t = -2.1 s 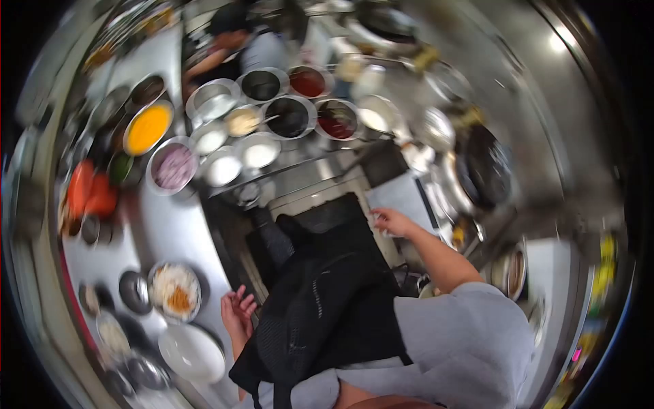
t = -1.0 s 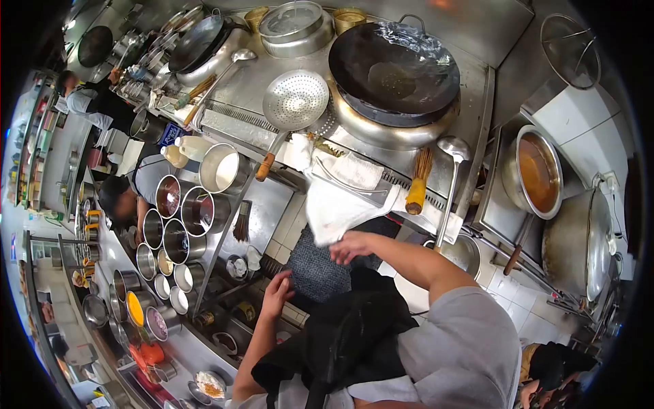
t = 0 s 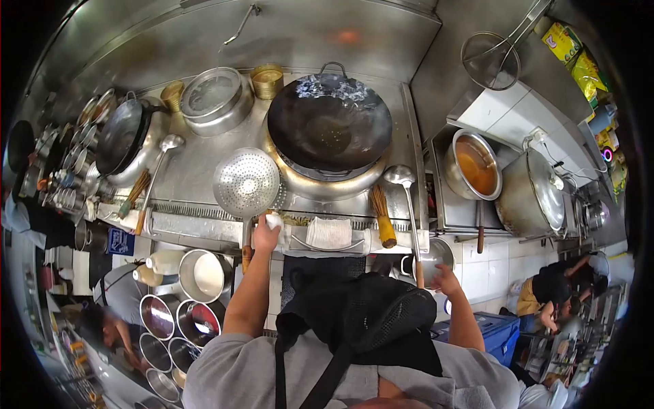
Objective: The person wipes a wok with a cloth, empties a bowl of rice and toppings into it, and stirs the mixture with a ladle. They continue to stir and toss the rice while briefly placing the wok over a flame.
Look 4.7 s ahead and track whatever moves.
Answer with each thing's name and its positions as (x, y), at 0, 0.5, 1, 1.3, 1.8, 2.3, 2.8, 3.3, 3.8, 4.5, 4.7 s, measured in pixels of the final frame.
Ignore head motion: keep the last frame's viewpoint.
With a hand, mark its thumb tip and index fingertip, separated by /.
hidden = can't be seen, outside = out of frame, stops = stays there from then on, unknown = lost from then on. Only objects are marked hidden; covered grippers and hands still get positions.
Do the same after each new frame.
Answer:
black wok: (329, 123) (329, 122) (353, 135) (337, 138) (366, 129) (439, 112) (445, 111) (361, 142) (333, 126) stops
small folded white cloth: (273, 221) (319, 179) (370, 182) (336, 195) (383, 188) (467, 185) (466, 184) (358, 193) (300, 183) (272, 238) (272, 238)
long steel ladle with wooden grip: (410, 215) (410, 215) (410, 215) (410, 215) (410, 215) (410, 215) (410, 215) (410, 215) (410, 214) (408, 203) (405, 198)
left hand: (277, 224)/(265, 213) (314, 163)/(322, 168) (364, 165)/(370, 166) (340, 180)/(342, 181) (394, 175)/(391, 176) (481, 178)/(472, 175) (478, 181)/(464, 172) (358, 178)/(363, 181) (304, 170)/(306, 174) (288, 258)/(260, 247) (285, 363)/(265, 364)
right hand: (432, 275)/(433, 264) (429, 305)/(429, 298) (425, 316)/(414, 317) (423, 320)/(424, 314) (448, 321)/(447, 313) (465, 326)/(465, 320) (452, 323)/(450, 317) (446, 300)/(442, 292) (426, 283)/(420, 278) (388, 272)/(383, 271) (362, 289)/(358, 289)

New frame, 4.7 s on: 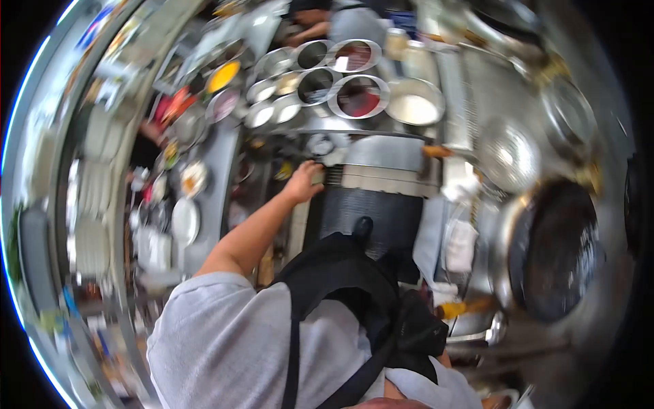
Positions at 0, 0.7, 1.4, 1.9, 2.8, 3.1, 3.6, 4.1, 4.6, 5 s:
long steel ladle with wooden grip: (472, 334) (468, 337) (464, 341) (493, 369) (558, 292) (570, 289) (546, 293) (542, 306) (528, 288) (529, 289)
small steel rice bowl: (193, 179) (189, 179) (251, 156) (521, 216) (602, 206) (603, 206) (594, 219) (590, 230) (576, 228) (578, 228)
white rice with orange topping: (193, 179) (190, 179) (258, 157) (512, 206) (586, 212) (587, 215) (575, 231) (570, 237) stops
left hand: (321, 186)/(320, 164) (198, 190)/(200, 192) (249, 167)/(250, 164) (487, 193)/(487, 191) (577, 207)/(577, 201) (580, 207)/(580, 202) (571, 224)/(570, 218) (569, 227)/(571, 223) (558, 223)/(562, 224) (567, 220)/(567, 224)
right hand: (393, 281)/(393, 275) (373, 253)/(376, 248) (400, 314)/(406, 311) (408, 383)/(415, 384) (530, 326)/(555, 319) (542, 327)/(571, 318) (516, 320)/(546, 315) (516, 340)/(543, 332) (516, 322)/(537, 310) (546, 313)/(551, 301)

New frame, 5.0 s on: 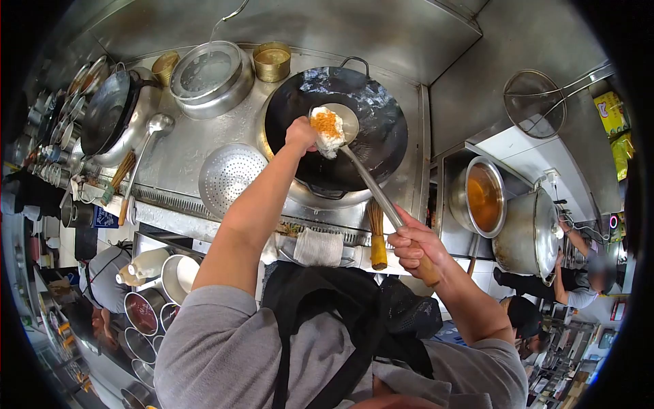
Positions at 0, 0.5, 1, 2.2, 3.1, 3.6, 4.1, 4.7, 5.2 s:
long steel ladle with wooden grip: (370, 184) (386, 174) (410, 178) (358, 168) (368, 149) (400, 169) (382, 182) (377, 201) (396, 170)
small steel rice bowl: (321, 128) (345, 106) (339, 93) (258, 107) (263, 105) (282, 152) (257, 290) outside outside
white rice with orange topping: (327, 131) (350, 115) (377, 110) (325, 135) (329, 134) (329, 134) (336, 136) (331, 144) (331, 144)
left hand: (309, 127)/(313, 126) (339, 102)/(337, 98) (328, 99)/(329, 96) (234, 126)/(229, 134) (245, 123)/(238, 126) (265, 171)/(262, 176) (242, 299)/(243, 306) outside (230, 377)/(229, 369)
right hand: (402, 228)/(390, 202) (417, 236)/(404, 209) (440, 244)/(427, 217) (384, 231)/(378, 199) (397, 208)/(390, 174) (426, 242)/(426, 208) (414, 219)/(399, 193) (396, 229)/(386, 206) (413, 208)/(409, 181)

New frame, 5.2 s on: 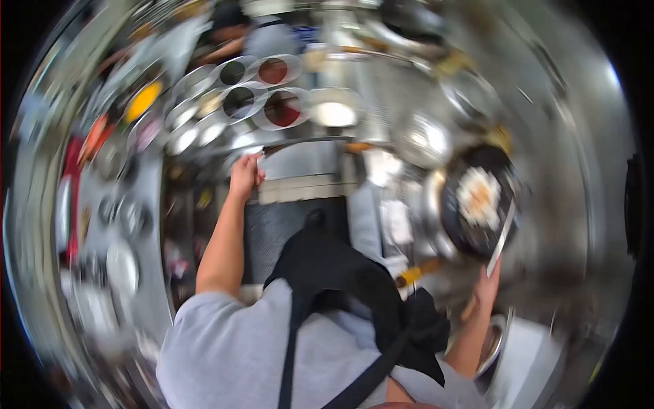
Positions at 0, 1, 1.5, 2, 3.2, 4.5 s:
small folded white cloth: (381, 167) (381, 167) (381, 167) (381, 167) (393, 173) (466, 136)
long steel ladle with wooden grip: (503, 235) (492, 211) (476, 219) (501, 222) (509, 222) (480, 214)
white rice with orange topping: (479, 197) (482, 192) (490, 186) (489, 193) (490, 193) (484, 196)
large white towel: (364, 220) (345, 210) hidden hidden hidden hidden
left hand: (255, 154)/(261, 154) (306, 180)/(305, 180) (430, 154)/(433, 159) (466, 203)/(464, 211) (389, 180)/(395, 164) (467, 114)/(483, 138)
right hand: (483, 266)/(497, 252) (471, 242)/(488, 226) (451, 261)/(473, 242) (472, 264)/(495, 243) (482, 259)/(502, 241) (461, 253)/(476, 229)

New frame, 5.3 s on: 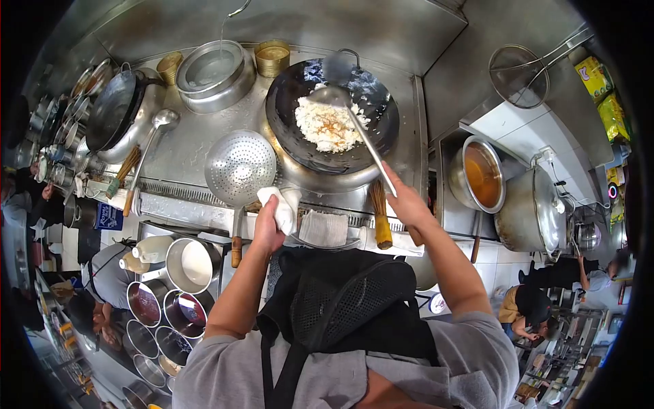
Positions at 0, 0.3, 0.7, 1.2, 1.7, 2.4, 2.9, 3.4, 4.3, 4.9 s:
small folded white cloth: (280, 208) (294, 201) (296, 196) (315, 176) (321, 168) stops
long steel ladle with wooden grip: (368, 143) (362, 159) (364, 168) (367, 153) (370, 154) (375, 154) (377, 164) (360, 150) (346, 130) (358, 111)
left hand: (270, 193)/(284, 193) (289, 189)/(295, 187) (293, 183)/(301, 183) (307, 157)/(321, 165) (327, 158)/(328, 162) stops
right hand: (389, 194)/(388, 158) (392, 206)/(383, 175) (397, 222)/(387, 189) (397, 219)/(390, 182) (404, 229)/(394, 190) (406, 225)/(400, 186) (402, 223)/(396, 190) (394, 198)/(377, 165) (378, 177)/(364, 145) (381, 164)/(374, 132)

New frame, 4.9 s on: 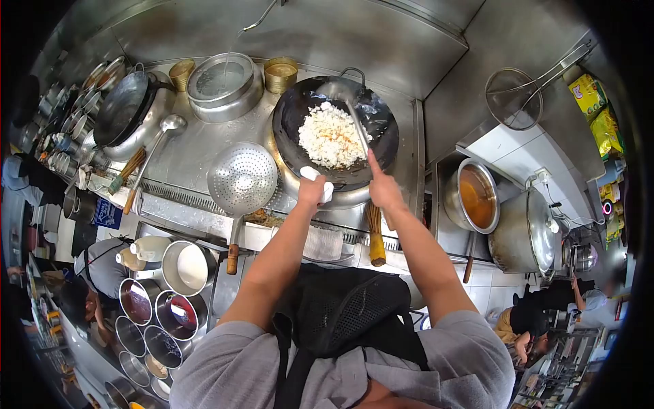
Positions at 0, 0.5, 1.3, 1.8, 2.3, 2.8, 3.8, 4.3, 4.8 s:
black wok: (335, 133) (335, 132) (338, 137) (337, 142) (341, 138) (336, 133) (296, 173) stops
small folded white cloth: (319, 183) (318, 183) (323, 191) (323, 195) (326, 193) (318, 184) (256, 250) stops
long steel ladle with wooden grip: (359, 130) (345, 148) (366, 195) (377, 201) (368, 191) (382, 148) (301, 229) stops
white rice with orange topping: (332, 136) (333, 138) (337, 145) (334, 148) (333, 144) (333, 137) (291, 169) stops
left hand: (324, 174)/(324, 179) (326, 171)/(325, 177) (330, 183)/(330, 185) (329, 186)/(330, 189) (332, 183)/(332, 186) (325, 174)/(326, 176) (262, 242)/(260, 241) (266, 243)/(264, 244) (266, 243)/(265, 244)
right hand: (378, 181)/(372, 151) (361, 193)/(359, 163) (405, 255)/(390, 222) (414, 262)/(404, 229) (407, 253)/(394, 219) (397, 222)/(399, 183) (358, 273)/(357, 268) (359, 269)/(358, 263) (360, 269)/(359, 263)

